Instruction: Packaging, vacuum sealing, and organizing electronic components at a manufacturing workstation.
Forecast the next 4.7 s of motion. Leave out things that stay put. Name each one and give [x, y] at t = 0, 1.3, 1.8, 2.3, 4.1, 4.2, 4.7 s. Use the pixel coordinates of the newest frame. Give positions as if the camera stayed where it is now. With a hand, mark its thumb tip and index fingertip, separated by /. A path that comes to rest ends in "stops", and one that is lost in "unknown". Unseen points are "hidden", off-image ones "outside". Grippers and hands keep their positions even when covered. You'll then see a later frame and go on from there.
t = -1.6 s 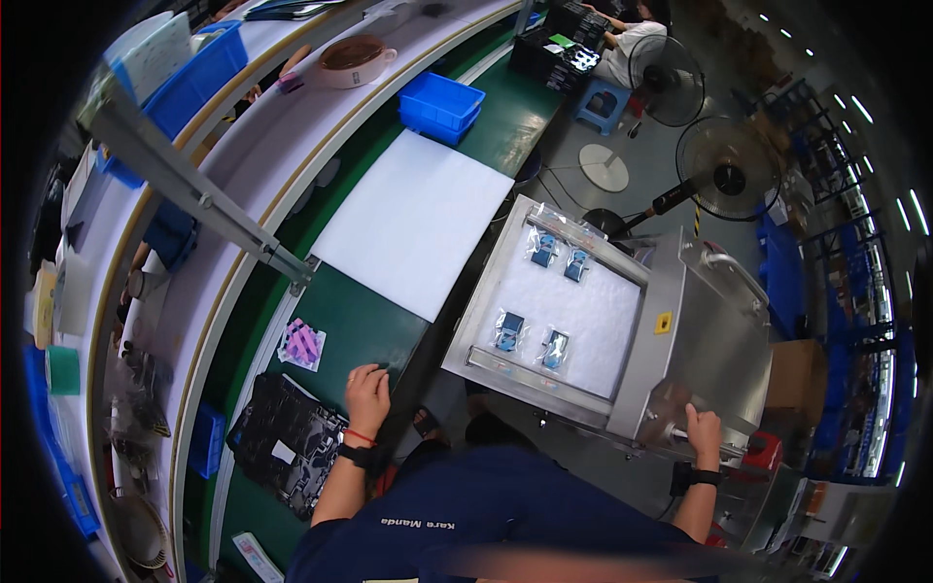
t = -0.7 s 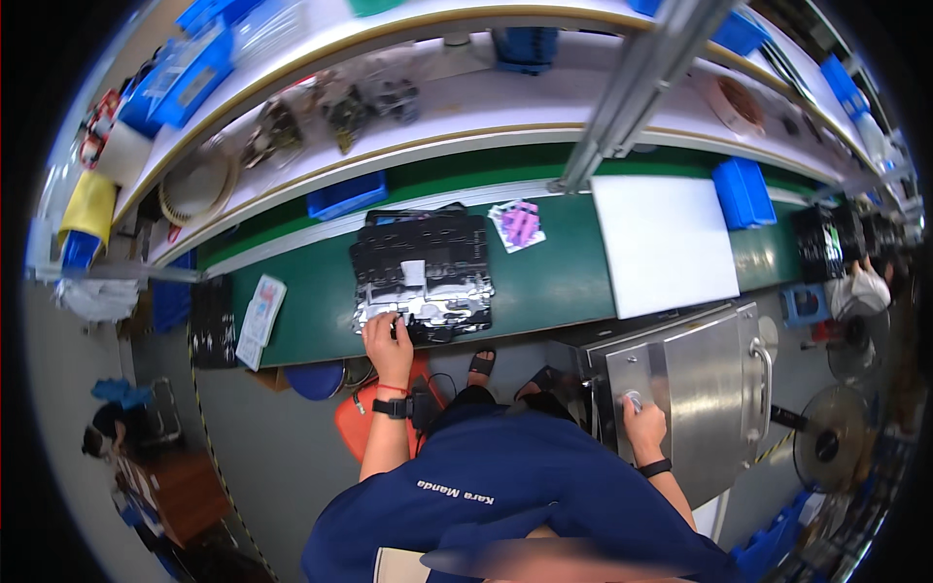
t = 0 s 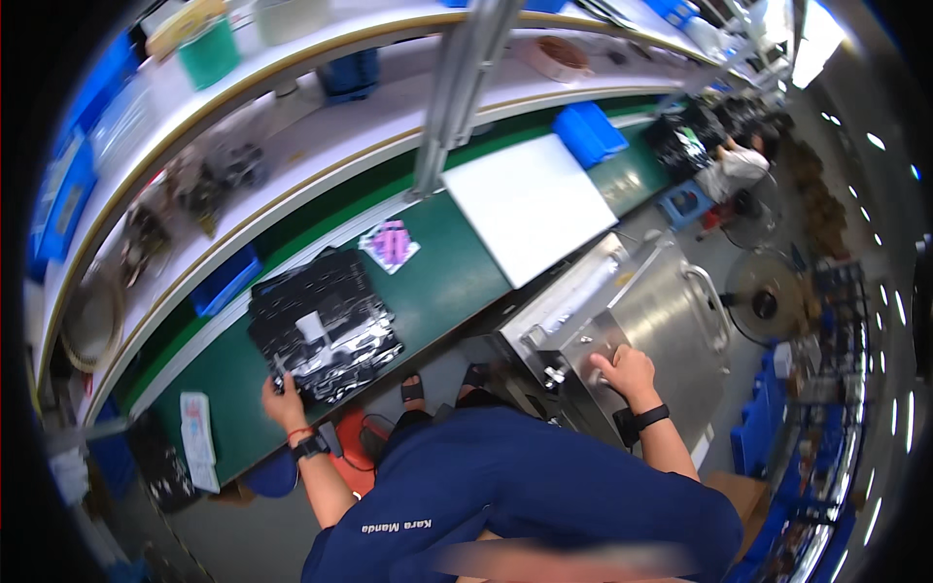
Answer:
steel vacuum sealer lid: [656, 338] [618, 318] stops
empty black plastic tray: [324, 328] [436, 298] [525, 241] [516, 217] stops
white label sheet: hidden [278, 307] [278, 307] [278, 307] [319, 303] [326, 307] [335, 305]
left hand: [287, 374]/[271, 377] [359, 343]/[349, 331] [335, 362]/[331, 357] [320, 378]/[318, 376] [337, 322]/[316, 309] [319, 311]/[303, 300] [315, 322]/[321, 300]
right hand: [602, 356]/[621, 370] [529, 339]/[534, 323] [585, 257]/[585, 246] [544, 205]/[554, 192] [340, 300]/[348, 300] [346, 299]/[352, 302] [353, 299]/[357, 300]

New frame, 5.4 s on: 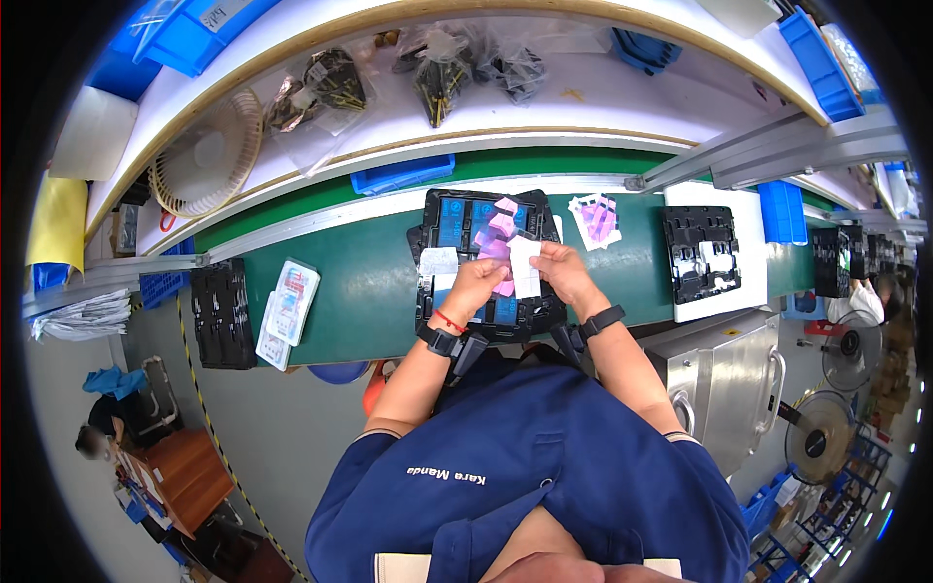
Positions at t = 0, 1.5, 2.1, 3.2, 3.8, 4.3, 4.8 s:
bunch of pink labels: [496, 248] [465, 254] [438, 282] [500, 260] [407, 302] [445, 312] [501, 318]
white label sheet: [525, 267] [559, 291] [564, 281] [549, 226] [555, 233] [548, 287] [534, 320]
left hand: [507, 269]/[513, 264] [441, 270]/[435, 255] [426, 294]/[427, 283] [502, 290]/[498, 280] [413, 324]/[400, 309] [460, 334]/[410, 294] [512, 334]/[506, 314]
right hand: [530, 260]/[523, 251] [538, 287]/[536, 284] [555, 268]/[557, 266] [502, 235]/[518, 219] [540, 219]/[548, 216] [534, 276]/[536, 270] [526, 309]/[526, 305]

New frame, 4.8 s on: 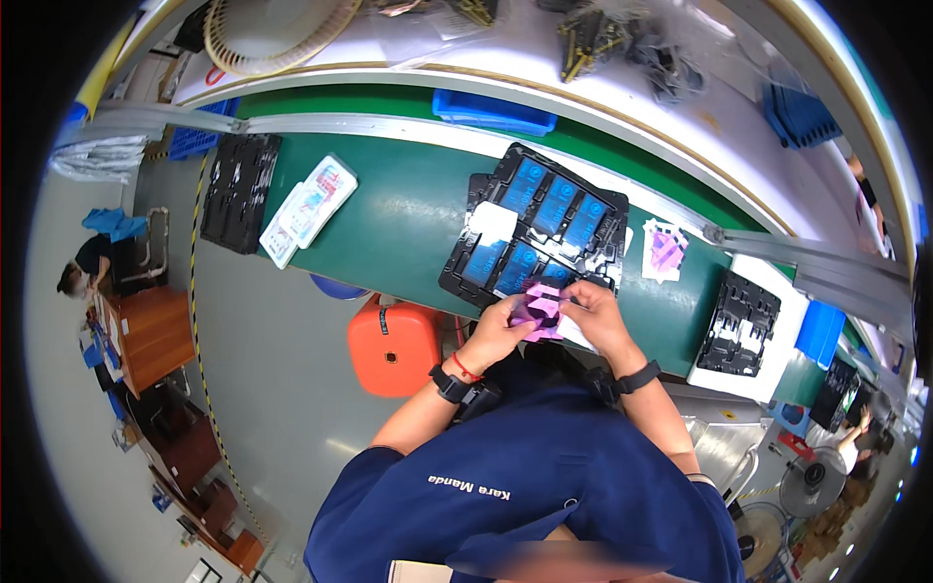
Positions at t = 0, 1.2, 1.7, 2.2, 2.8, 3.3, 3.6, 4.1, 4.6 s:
empty black plastic tray: [739, 325] [739, 325] [739, 325] [739, 325] [744, 331] [789, 415] [758, 385] [717, 341] [762, 339]
bunch of pink labels: [538, 312] [503, 318] [544, 323] [535, 317] [547, 307] [558, 297] [622, 345] [660, 350] [510, 278]
white label sheet: [576, 332] [598, 336] [577, 358] [569, 346] [719, 358] [779, 440] [745, 413] [690, 381] [535, 328]
left hand: [534, 326]/[536, 303] [501, 331]/[509, 311] [547, 337]/[553, 318] [537, 328]/[543, 309] [545, 312]/[552, 298] [556, 299]/[563, 283] [622, 349]/[637, 335] [657, 354]/[664, 348] [514, 299]/[538, 288]
right hand: [560, 308]/[561, 304] [591, 288]/[583, 319] [568, 332]/[566, 330] [561, 322]/[565, 318] [702, 326]/[722, 323] [799, 466]/[800, 461] [778, 434]/[777, 427] [739, 381]/[735, 384] [744, 350]/[754, 354]

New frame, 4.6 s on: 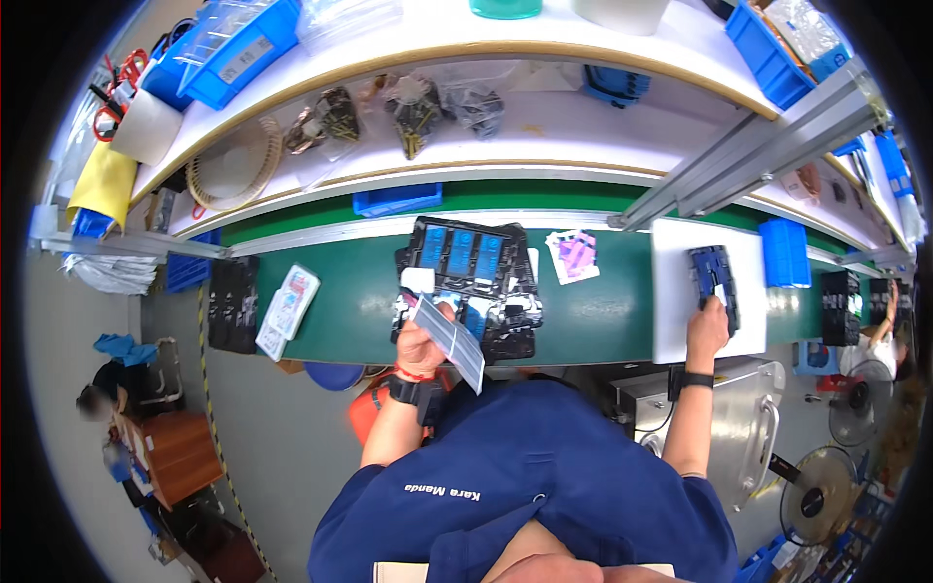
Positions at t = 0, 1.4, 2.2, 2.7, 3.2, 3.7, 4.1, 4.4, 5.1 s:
black tray of blue screens: [455, 280] [455, 280] [455, 280] [455, 280] [455, 280] [451, 290] [440, 298] [406, 294] [406, 294]
bunch of pink labels: [414, 309] [497, 310] [539, 356] [539, 346] [575, 329] [560, 322] [545, 325] stops
white label sheet: [449, 343] [572, 330] [571, 322] stops
thick stack of printed pouches: [293, 300] [293, 300] [293, 300] [293, 300] [293, 300] [293, 300] [293, 300] [294, 301] [328, 326]
left hand: [420, 322]/[441, 312] [492, 312]/[497, 305] [538, 354]/[549, 347] [542, 341]/[548, 327] [490, 328]/[487, 311] [414, 326]/[393, 306] [360, 323]/[330, 307] [314, 318]/[291, 290] [328, 343]/[368, 315]
right hand: [700, 307]/[711, 306] [580, 314]/[589, 309] [532, 337]/[530, 316] [543, 341]/[544, 325] [582, 341]/[588, 320] [570, 326]/[576, 305] [513, 295]/[514, 287] [457, 303]/[456, 297] [360, 306]/[348, 283]

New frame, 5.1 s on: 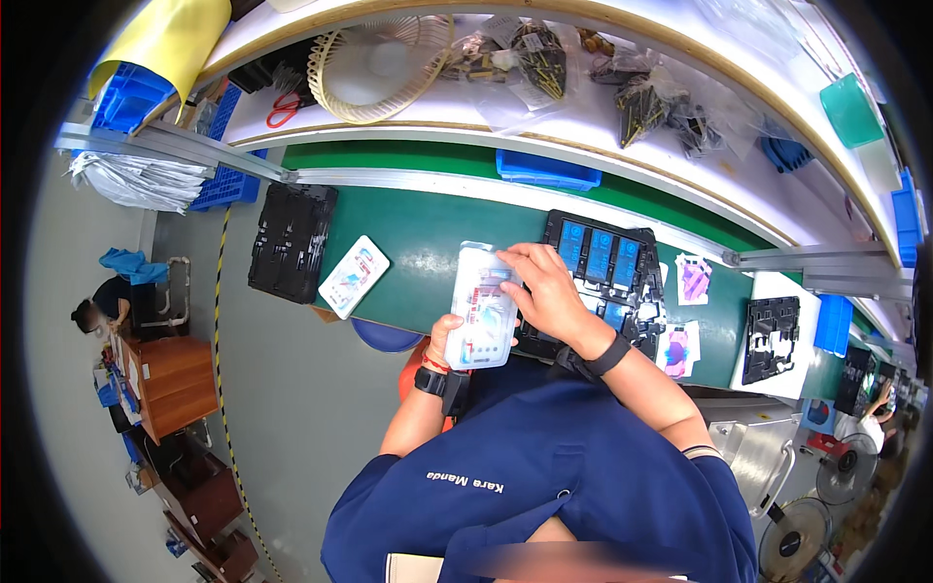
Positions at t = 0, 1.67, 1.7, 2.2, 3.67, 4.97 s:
thick stack of printed pouches: [480, 306] [463, 279] [457, 273] [420, 247] stops
thin stack of printed pouches: hidden [577, 245] [584, 242] [571, 277] [582, 289] [534, 284]
left hand: [457, 320]/[500, 293] [467, 308]/[454, 258] [462, 304]/[446, 254] [456, 266]/[500, 239] [521, 298]/[530, 279] [490, 311]/[508, 302]
right hand: [510, 286]/[505, 257] [601, 243]/[599, 230] [610, 239]/[608, 225] [597, 269]/[588, 258] [602, 290]/[609, 300] [569, 287]/[558, 271]

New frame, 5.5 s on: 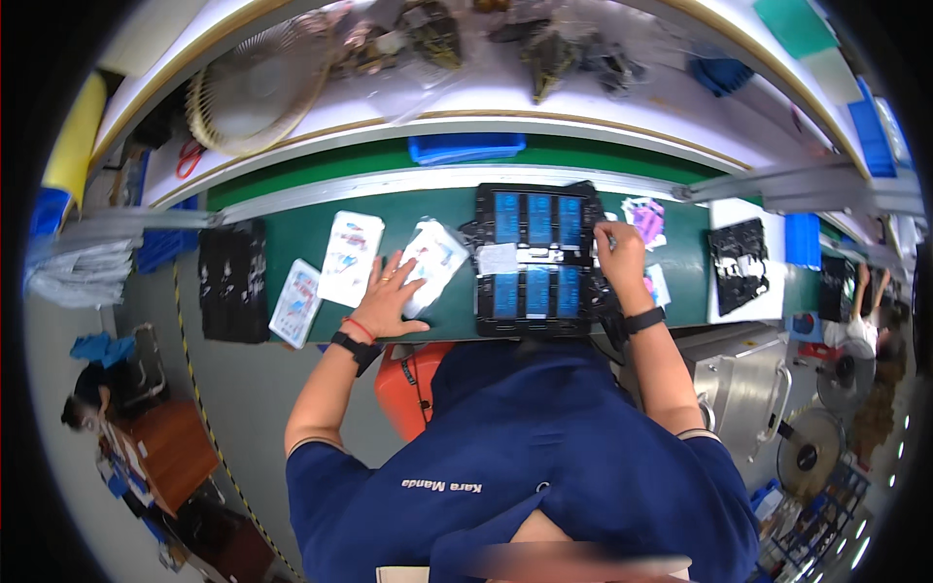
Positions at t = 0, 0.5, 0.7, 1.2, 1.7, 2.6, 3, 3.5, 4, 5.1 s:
blue phone screen: [570, 220] [570, 220] [570, 220] [568, 219] [519, 251] [517, 269] [495, 248] [575, 267] [564, 268] [540, 276]
single clear printed pouch: hidden hidden hidden hidden hidden hidden hidden [424, 260] [420, 253] [511, 268]
small white sticker: hidden hidden hidden hidden [536, 272] [538, 268] [552, 262] [613, 201] [596, 192] [574, 209]
left hand: [425, 328]/[422, 283] [450, 278]/[438, 253] [448, 279]/[436, 254] [451, 274]/[436, 247] [512, 259]/[518, 254] [516, 273]/[519, 265] [493, 252]/[500, 247] [447, 273]/[441, 257] [430, 280]/[426, 281] [464, 253]/[499, 248]
right hand: [598, 233]/[600, 231] [565, 222]/[578, 220] [553, 219]/[574, 206] [559, 204]/[572, 198] [557, 238]/[560, 226] [547, 266]/[556, 267] [557, 281]/[568, 274] [575, 249]/[609, 206] [565, 252]/[596, 207] [532, 271]/[579, 226]

